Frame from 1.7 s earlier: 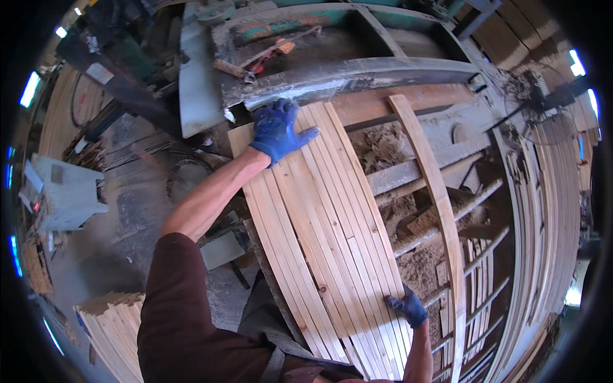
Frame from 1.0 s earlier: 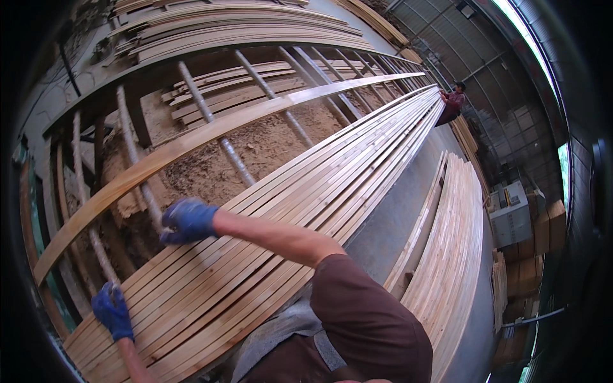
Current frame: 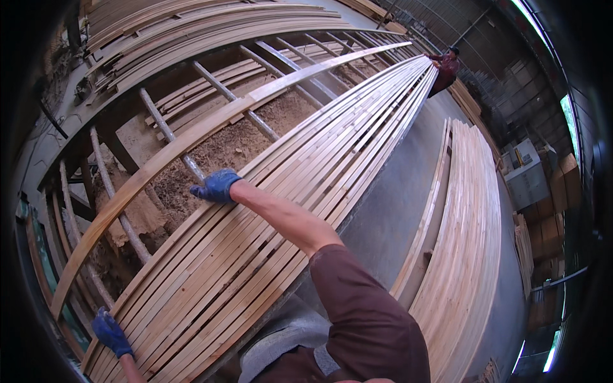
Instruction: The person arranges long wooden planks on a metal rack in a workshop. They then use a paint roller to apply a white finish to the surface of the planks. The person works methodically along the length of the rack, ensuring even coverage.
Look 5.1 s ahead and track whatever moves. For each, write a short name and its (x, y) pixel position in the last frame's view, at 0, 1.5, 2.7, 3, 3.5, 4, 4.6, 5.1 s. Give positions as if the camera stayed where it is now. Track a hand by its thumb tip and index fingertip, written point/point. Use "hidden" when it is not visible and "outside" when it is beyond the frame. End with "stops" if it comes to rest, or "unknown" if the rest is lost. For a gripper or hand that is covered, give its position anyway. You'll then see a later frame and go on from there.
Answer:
bundle of long wooden planks: (278, 206) (330, 159) (335, 162) (306, 170) (234, 263) (198, 291) (207, 304) (202, 310)
narrow bunch of wooden planks: hidden hidden hidden hidden hidden (164, 243) (161, 257) (142, 263)
left hand: (106, 314)/(103, 311) (174, 231)/(184, 250) (196, 245)/(180, 246) (196, 253)/(183, 244) (217, 247)/(183, 234) (245, 328)/(211, 322) stops
right hand: (194, 191)/(214, 190) (260, 193)/(256, 197) (267, 181)/(274, 173) (257, 179)/(265, 177) (231, 185)/(236, 185) (229, 177)/(243, 175) (162, 257)/(164, 251) (179, 240)/(180, 242)

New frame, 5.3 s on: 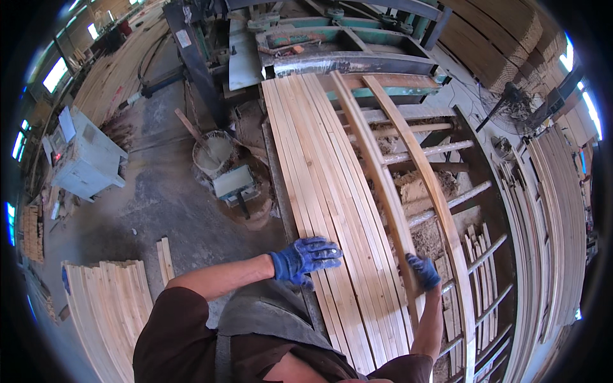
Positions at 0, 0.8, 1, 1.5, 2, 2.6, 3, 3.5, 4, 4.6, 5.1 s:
bundle of long wooden planks: (350, 259) (340, 235) (341, 242) (324, 229) (320, 223) (318, 212) (305, 211) (297, 204) (345, 234) (356, 232) (315, 153)
narrow bunch of wooden planks: (393, 211) (396, 189) (396, 189) (396, 189) (396, 189) (396, 189) (396, 189) (389, 179) (383, 193) hidden hidden
small bunch of wooden planks: hidden (368, 208) (366, 220) (368, 199) (365, 194) (365, 194) (365, 194) (365, 194) (368, 206) hidden hidden
left hand: (317, 291)/(340, 263) (338, 209)/(346, 188) (340, 216)/(352, 191) (353, 208)/(360, 189) (349, 185)/(332, 173) (327, 116)/(320, 104) (309, 91)/(299, 74) (308, 86)/(295, 74) (325, 179)/(332, 151) (328, 207)/(334, 173) (172, 254)/(175, 255)
right hand: (410, 257)/(405, 260) (400, 254)/(397, 256) (401, 274)/(398, 269) (411, 257)/(405, 257) (371, 278)/(372, 280) (371, 283)/(371, 290) (427, 259)/(428, 261) (418, 247)/(412, 259) (413, 251)/(408, 265) (403, 238)/(408, 236) (245, 202)/(250, 200)

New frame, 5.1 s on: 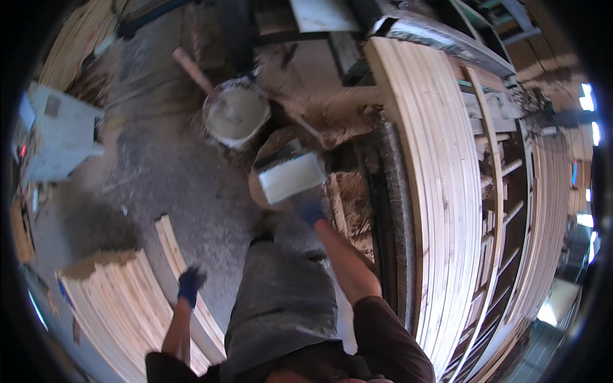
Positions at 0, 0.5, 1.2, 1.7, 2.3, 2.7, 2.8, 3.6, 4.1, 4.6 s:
teal paint roller with reservoir: (291, 178) (379, 193) (494, 220) (454, 43) (479, 178) (426, 33) (440, 60) (424, 64) (439, 44) (458, 64)
left hand: (198, 271)/(202, 269) (234, 280)/(231, 276) (296, 170)/(304, 176) (357, 73)/(381, 82) (362, 68)/(384, 76) (358, 73)/(381, 79) (363, 70)/(389, 77) (354, 72)/(387, 80) (357, 68)/(386, 85) (369, 92)/(385, 102)
right hand: (297, 199)/(300, 193) (376, 226)/(375, 214) (484, 236)/(481, 232) (454, 63)/(453, 73) (476, 205)/(472, 200) (428, 61)/(428, 73) (438, 90)/(439, 102) (424, 98)/(422, 100) (435, 75)/(435, 82) (455, 90)/(454, 91)

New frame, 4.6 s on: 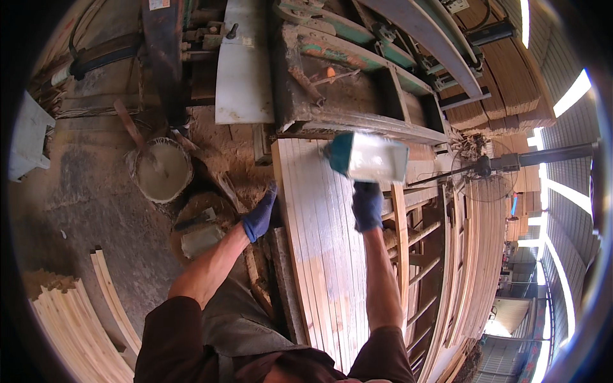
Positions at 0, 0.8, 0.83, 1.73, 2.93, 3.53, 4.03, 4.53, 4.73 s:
teal paint roller with reservoir: (368, 159) (345, 126) (344, 118) (380, 353) outside outside outside outside outside
left hand: (271, 185)/(289, 188) (255, 183)/(278, 189) (250, 182)/(273, 187) outside/(323, 375) outside outside outside outside outside
right hand: (359, 183)/(358, 182) (340, 158)/(340, 152) (337, 152)/(337, 147) (374, 364)/(373, 358) outside outside outside outside outside

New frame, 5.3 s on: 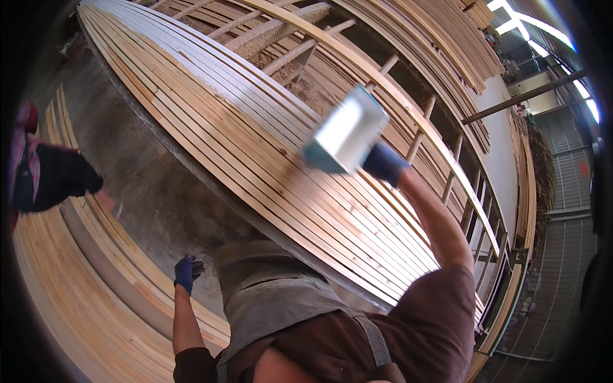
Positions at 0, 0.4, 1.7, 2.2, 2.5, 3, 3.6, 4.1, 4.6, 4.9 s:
teal paint roller with reservoir: (345, 132) (417, 210) (472, 301) (434, 222) (428, 257) (472, 307) (479, 307) (456, 287) (478, 309) (484, 318)
left hand: (190, 253)/(197, 256) (247, 294)/(249, 288) (471, 276)/(462, 269) (339, 341)/(335, 334) (354, 348)/(353, 345) (433, 334)/(430, 331) (446, 331)/(446, 329) (446, 332)/(445, 329) (449, 337)/(448, 337) (429, 339)/(423, 337)
right hand: (353, 158)/(351, 150) (421, 228)/(416, 221) (470, 307)/(472, 298) (430, 235)/(425, 225) (431, 262)/(428, 257) (478, 308)/(474, 306) (476, 315)/(477, 309) (463, 286)/(462, 280) (477, 316)/(477, 312) (483, 325)/(482, 322)

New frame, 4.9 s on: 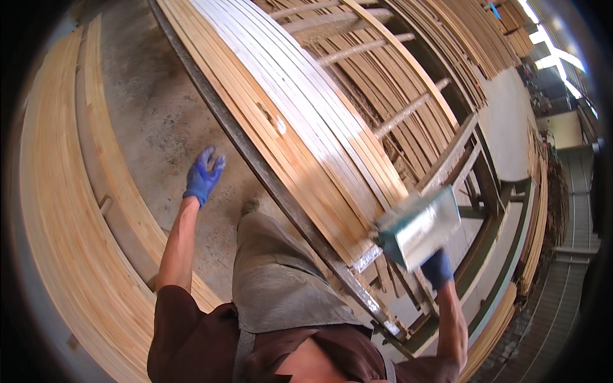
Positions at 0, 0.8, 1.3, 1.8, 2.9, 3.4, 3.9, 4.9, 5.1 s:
teal paint roller with reservoir: (419, 229) (324, 84) (424, 228) (412, 190) (327, 61) (431, 233) (342, 182) (416, 255) (401, 222)
left hand: (223, 161)/(215, 152) (210, 200)/(212, 199) (225, 244)/(226, 249) (226, 237)/(226, 241) (201, 209)/(207, 212) (219, 251)/(221, 255) (208, 258)/(211, 262) (207, 242)/(211, 247) (216, 240)/(220, 243)
right hand: (417, 252)/(417, 245) (331, 103)/(332, 100) (423, 251)/(426, 237) (414, 215)/(416, 202) (334, 86)/(336, 87) (428, 256)/(428, 248) (346, 205)/(346, 194) (414, 273)/(413, 266) (418, 234)/(407, 221)

